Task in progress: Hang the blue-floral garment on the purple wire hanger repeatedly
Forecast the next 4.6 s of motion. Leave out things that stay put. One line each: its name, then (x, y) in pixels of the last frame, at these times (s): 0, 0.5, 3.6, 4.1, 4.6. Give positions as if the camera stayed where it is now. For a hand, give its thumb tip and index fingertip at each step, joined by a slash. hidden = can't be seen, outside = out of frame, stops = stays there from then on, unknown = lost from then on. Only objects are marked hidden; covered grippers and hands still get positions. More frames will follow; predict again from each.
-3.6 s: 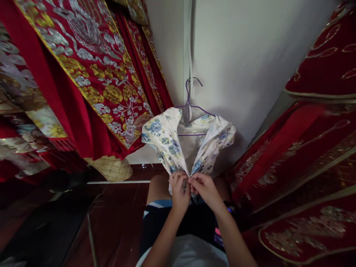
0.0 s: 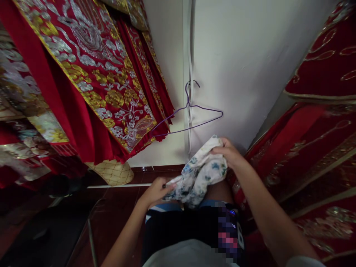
white garment with blue flowers: (199, 174) (183, 159) (196, 151) (150, 199) (196, 158)
purple wire hanger: (189, 116) (189, 116) (167, 114) (138, 168) (206, 111)
right hand: (209, 152)/(209, 147) (195, 128)/(198, 131) (225, 118)/(215, 122) (201, 150)/(199, 155) (252, 123)/(249, 127)

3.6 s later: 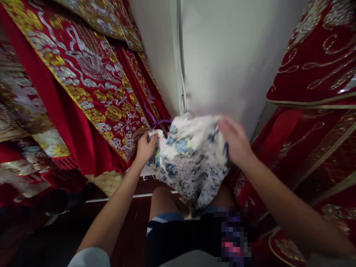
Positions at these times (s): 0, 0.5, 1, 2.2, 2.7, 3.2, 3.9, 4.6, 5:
white garment with blue flowers: (192, 157) (150, 207) (193, 164) (186, 163) (189, 155) (186, 157) (191, 164) (198, 166) (200, 185)
purple wire hanger: (164, 123) (135, 178) (198, 119) (188, 125) stops
left hand: (157, 135)/(156, 138) (178, 151)/(171, 155) (151, 156)/(165, 155) (178, 184)/(169, 176) (197, 174)/(197, 170) (187, 182)/(189, 182) (187, 123)/(187, 127) (162, 164)/(162, 167) (188, 164)/(190, 168)
right hand: (214, 126)/(207, 130) (197, 156)/(196, 161) (243, 128)/(241, 132) (194, 170)/(197, 179) (198, 170)/(197, 176) (194, 125)/(194, 130) (193, 136)/(192, 141) (208, 171)/(210, 179) (213, 169)/(209, 176)

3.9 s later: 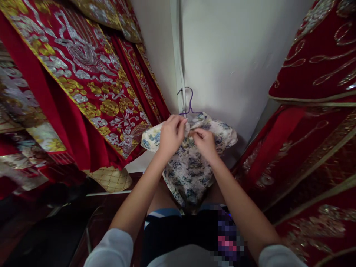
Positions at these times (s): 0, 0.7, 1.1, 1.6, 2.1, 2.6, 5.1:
white garment with blue flowers: (188, 162) (195, 164) (196, 183) (202, 184) (183, 169) (185, 166) (213, 155)
purple wire hanger: (190, 113) (190, 113) (190, 113) (190, 113) (190, 113) (190, 113) (200, 111)
left hand: (184, 120)/(185, 124) (160, 161)/(160, 164) (185, 161)/(187, 165) (190, 175)/(193, 181) (162, 171)/(161, 174) (155, 152)/(154, 157) (168, 140)/(165, 116)
right hand: (191, 134)/(190, 139) (205, 169)/(207, 177) (210, 167)/(206, 174) (199, 166)/(200, 165) unknown

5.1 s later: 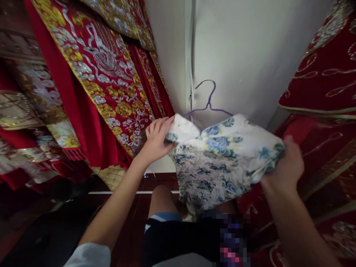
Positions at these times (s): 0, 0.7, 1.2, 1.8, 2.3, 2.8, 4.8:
white garment with blue flowers: (220, 159) hidden hidden (183, 163) (184, 167) (193, 161) (204, 165)
purple wire hanger: (208, 116) hidden hidden (191, 126) stops
right hand: (283, 141)/(275, 143) (182, 225)/(175, 200) (197, 185)/(192, 191) (196, 167)/(193, 177) (200, 174)/(200, 182) (191, 180)/(192, 188) (200, 187)/(204, 193)

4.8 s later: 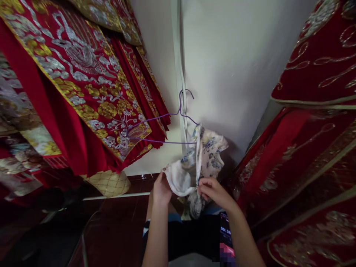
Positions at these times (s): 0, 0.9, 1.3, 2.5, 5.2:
white garment with blue flowers: (199, 165) (204, 192) (178, 170) (185, 174) (176, 187)
purple wire hanger: (177, 125) (177, 125) (177, 125) (193, 129) hidden
right hand: (196, 187)/(201, 193) (207, 169)/(206, 166) (188, 140)/(185, 138) (197, 154)/(197, 156) (233, 154)/(231, 160)

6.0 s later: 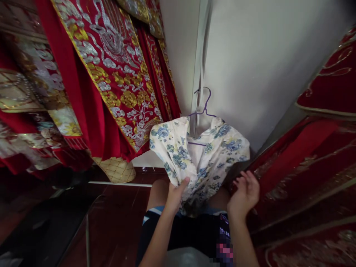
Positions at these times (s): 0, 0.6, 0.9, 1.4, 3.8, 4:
white garment with blue flowers: (196, 159) (197, 159) (194, 159) (201, 153) (207, 160) (201, 179)
left hand: (189, 178)/(184, 169) (195, 183)/(190, 174) (187, 180)/(175, 169) (200, 183)/(200, 189) (182, 167)/(182, 170) (189, 166)/(188, 174)
right hand: (241, 173)/(242, 169) (199, 178)/(202, 187) (202, 178)/(203, 190) (202, 171)/(200, 180) (204, 166)/(201, 168) (203, 168)/(197, 172)

